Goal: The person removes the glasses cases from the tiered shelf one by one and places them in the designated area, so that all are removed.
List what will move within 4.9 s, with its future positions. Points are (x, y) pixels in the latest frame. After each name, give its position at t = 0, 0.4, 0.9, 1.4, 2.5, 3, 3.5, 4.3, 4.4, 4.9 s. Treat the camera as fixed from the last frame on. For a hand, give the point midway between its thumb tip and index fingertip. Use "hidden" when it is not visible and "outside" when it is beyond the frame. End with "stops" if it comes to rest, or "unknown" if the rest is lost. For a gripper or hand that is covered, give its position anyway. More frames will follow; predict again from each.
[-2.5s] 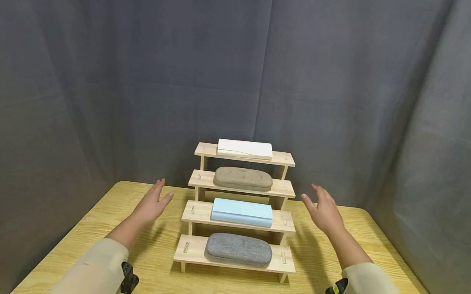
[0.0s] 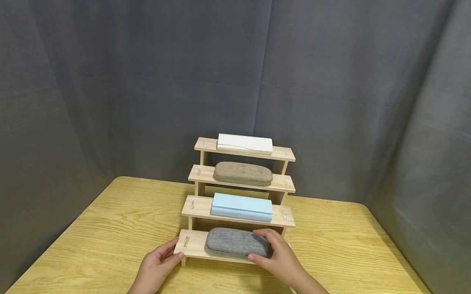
gray oval glasses case: (239, 243) (239, 243) (239, 243) (245, 243) (285, 222) (307, 217) (324, 219) (327, 232) stops
right hand: (249, 238) (243, 237) (242, 237) (248, 238) (288, 219) (309, 215) (324, 218) (327, 228) stops

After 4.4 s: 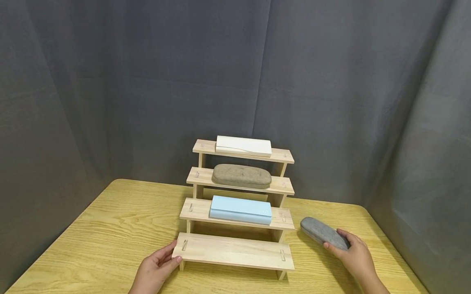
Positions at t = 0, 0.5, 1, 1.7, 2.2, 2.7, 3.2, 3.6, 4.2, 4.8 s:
gray oval glasses case: (326, 235) (326, 237) (324, 237) (328, 239) (327, 235) (327, 228) stops
right hand: (326, 231) (325, 232) (324, 234) (337, 238) (336, 233) (338, 227) (339, 224) (340, 223) (326, 209) (303, 201)

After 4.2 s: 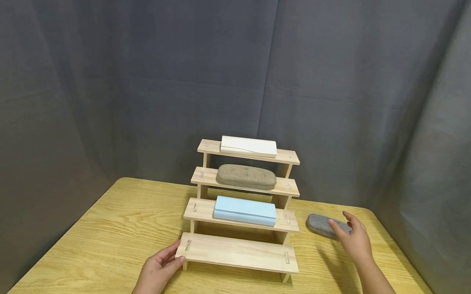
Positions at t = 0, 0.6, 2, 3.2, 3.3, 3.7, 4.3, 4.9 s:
light blue rectangular glasses case: (245, 211) (245, 211) (245, 211) (246, 211) (247, 211) (259, 212) (285, 212) (312, 212)
right hand: (332, 211) (308, 203) (261, 206) (250, 209) (252, 209) (263, 209) (288, 210) (313, 211)

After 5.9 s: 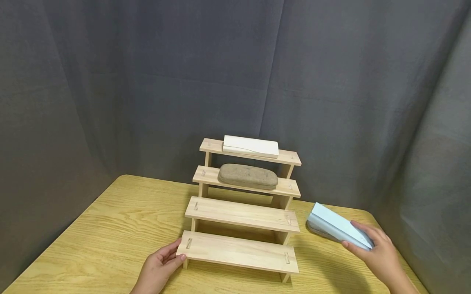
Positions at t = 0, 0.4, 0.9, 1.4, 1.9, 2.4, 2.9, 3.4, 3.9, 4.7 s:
light blue rectangular glasses case: (341, 228) (343, 237) (338, 244) (336, 248) (334, 248) (334, 247) (336, 246) (336, 241) (335, 237) (334, 235)
right hand: (342, 228) (344, 237) (339, 243) (336, 246) (333, 246) (333, 247) (343, 247) (344, 241) (343, 236) (347, 230)

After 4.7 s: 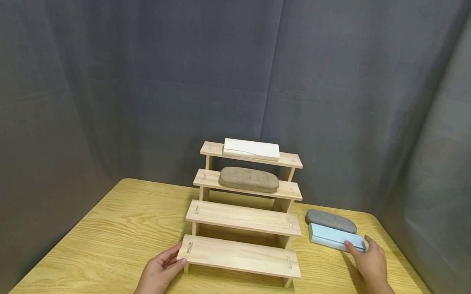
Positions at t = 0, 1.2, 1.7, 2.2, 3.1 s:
right hand: (350, 233) (315, 194) (292, 184) (274, 178) (257, 176)

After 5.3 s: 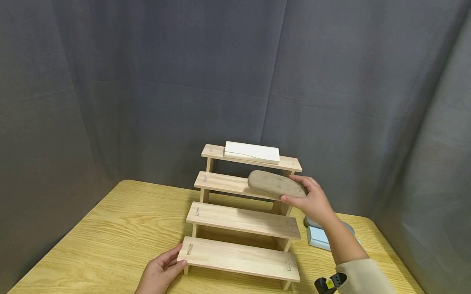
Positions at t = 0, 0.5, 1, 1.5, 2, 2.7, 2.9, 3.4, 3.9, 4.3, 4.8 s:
brown oval glasses case: (277, 185) (296, 188) (315, 193) (332, 204) (346, 217) (349, 237) (349, 243) (343, 254) (340, 259) stops
right hand: (283, 184) (300, 187) (318, 192) (334, 203) (347, 215) (350, 234) (350, 239) (344, 249) (340, 253) (340, 254) (345, 254)

